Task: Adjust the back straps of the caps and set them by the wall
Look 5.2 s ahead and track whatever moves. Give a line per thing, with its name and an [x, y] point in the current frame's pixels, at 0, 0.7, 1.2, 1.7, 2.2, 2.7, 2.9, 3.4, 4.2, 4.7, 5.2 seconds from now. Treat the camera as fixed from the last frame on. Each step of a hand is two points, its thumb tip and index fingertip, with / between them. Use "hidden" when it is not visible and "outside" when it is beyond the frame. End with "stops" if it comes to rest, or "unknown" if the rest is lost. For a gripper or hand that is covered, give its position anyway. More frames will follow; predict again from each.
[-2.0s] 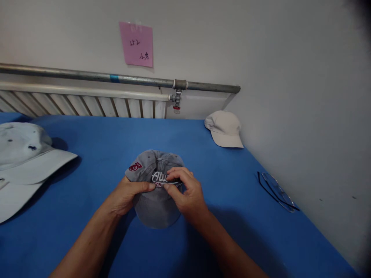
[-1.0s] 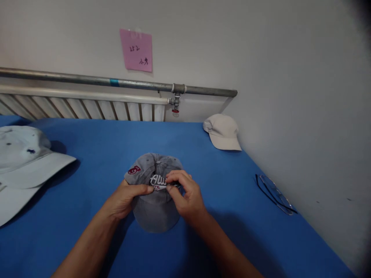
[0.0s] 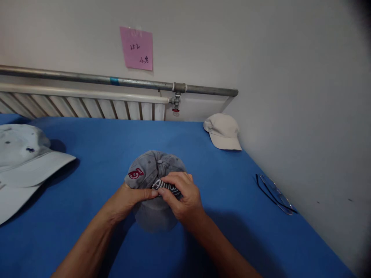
grey cap with white lettering: [156, 188] [157, 193] [157, 194] [158, 196] [157, 196] [158, 195] [157, 196] [156, 195] [157, 197] [154, 196] [153, 198]
left hand: [160, 190]/[161, 173] [159, 187]/[158, 175] [157, 188]/[158, 185] [158, 188]/[159, 185] [155, 187]/[155, 182] [155, 185]/[154, 178] [154, 185]/[153, 179] [154, 184]/[153, 178] [161, 190]/[160, 176] [161, 195]/[160, 176] [160, 196]/[160, 176]
right hand: [161, 186]/[160, 182] [164, 185]/[161, 185] [163, 187]/[160, 186] [171, 181]/[166, 185] [181, 175]/[177, 175] [177, 178]/[173, 178] [166, 186]/[165, 182] [169, 187]/[166, 189] [168, 189]/[167, 192] [169, 195]/[168, 196] [169, 196]/[168, 197]

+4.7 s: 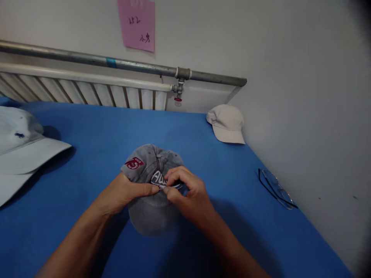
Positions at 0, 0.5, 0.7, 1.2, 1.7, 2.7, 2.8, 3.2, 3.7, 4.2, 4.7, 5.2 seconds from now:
grey cap with white lettering: [153, 188] [152, 189] [153, 190] [156, 193] [157, 194] [157, 196] [157, 197] [158, 198] [160, 198] [159, 197] [157, 197] [155, 196]
left hand: [161, 187]/[160, 167] [160, 188]/[160, 167] [160, 187]/[159, 167] [162, 185]/[159, 173] [160, 187]/[160, 176] [161, 187]/[160, 178] [162, 187]/[161, 178] [161, 186]/[160, 177] [161, 185]/[161, 178] [160, 184]/[160, 176] [159, 178]/[157, 172] [157, 174]/[155, 171]
right hand: [169, 186]/[168, 188] [169, 187]/[168, 189] [169, 186]/[169, 188] [169, 183]/[169, 185] [166, 187]/[165, 191] [168, 189]/[166, 191] [169, 188]/[167, 190] [168, 185]/[169, 186] [164, 184]/[168, 183] [165, 183]/[169, 181] [168, 178]/[167, 176] [172, 179]/[164, 184]

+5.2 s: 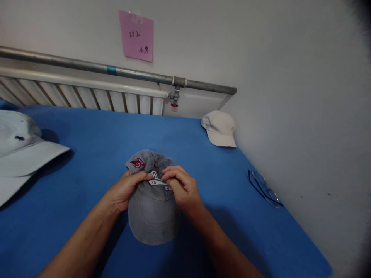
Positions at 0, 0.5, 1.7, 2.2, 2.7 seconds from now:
grey cap with white lettering: [153, 195] [154, 194] [137, 171] stops
left hand: [155, 175]/[153, 172] [155, 175]/[154, 172] [126, 151]/[125, 149] [114, 151]/[111, 145] [111, 149]/[115, 145]
right hand: [169, 179]/[162, 183] [168, 178]/[160, 182] [168, 173]/[166, 168] [167, 173]/[166, 166] [165, 173]/[164, 172]

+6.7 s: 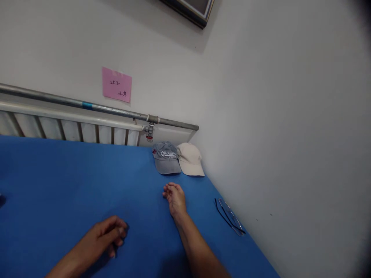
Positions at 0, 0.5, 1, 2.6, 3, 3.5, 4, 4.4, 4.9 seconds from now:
white cap with small navy logo: outside outside outside [130, 204] [117, 213] [105, 222] [103, 218] [98, 226] [110, 237]
left hand: [127, 227]/[127, 230] [45, 193]/[47, 192] outside [81, 190]/[84, 175] [93, 199]/[91, 180] [105, 222]/[108, 208] [78, 229]/[77, 229] [70, 218]/[69, 219] [91, 226]/[87, 233]
right hand: [166, 185]/[169, 184] [160, 186]/[163, 184] [161, 186]/[164, 184] [155, 192]/[150, 194] [134, 212]/[135, 201] [130, 214]/[128, 204] [136, 210]/[143, 193] [140, 227]/[132, 235] [137, 221]/[135, 225]

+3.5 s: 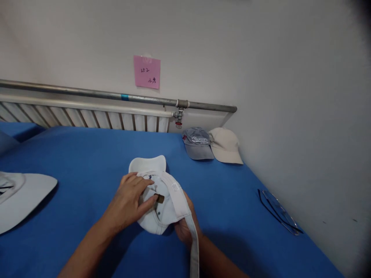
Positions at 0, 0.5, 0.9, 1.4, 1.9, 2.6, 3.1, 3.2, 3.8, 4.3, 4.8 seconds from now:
white cap with small navy logo: [157, 194] [155, 191] [154, 196] [163, 206] [164, 207] [165, 212] stops
left hand: [155, 194]/[154, 184] [137, 195]/[137, 195] [132, 187]/[131, 188] [147, 195]/[144, 199] [160, 209]/[157, 209] [163, 215]/[167, 209] [167, 211]/[168, 209] [165, 212]/[163, 210] [158, 212]/[160, 206] [153, 210]/[155, 207] [164, 212]/[162, 212]
right hand: [175, 191]/[171, 183] [178, 189]/[182, 175] [185, 203]/[179, 209] [181, 198]/[179, 201] [168, 215]/[163, 196] [175, 201]/[172, 196] [172, 211]/[172, 210] [171, 210]/[172, 209] [168, 218]/[169, 218] [176, 199]/[178, 200] [171, 208]/[166, 209]

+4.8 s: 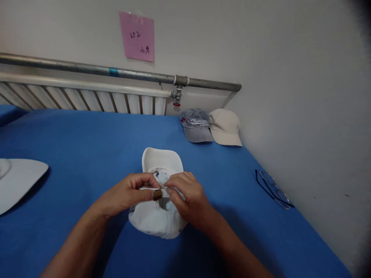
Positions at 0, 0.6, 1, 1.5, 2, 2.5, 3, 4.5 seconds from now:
right hand: [169, 189]/[163, 190] [171, 189]/[171, 190] [172, 191]/[172, 191] [166, 194]/[167, 194] [163, 195]/[164, 196] [162, 195]/[163, 196] [161, 196]/[162, 198] [170, 201]/[169, 191]

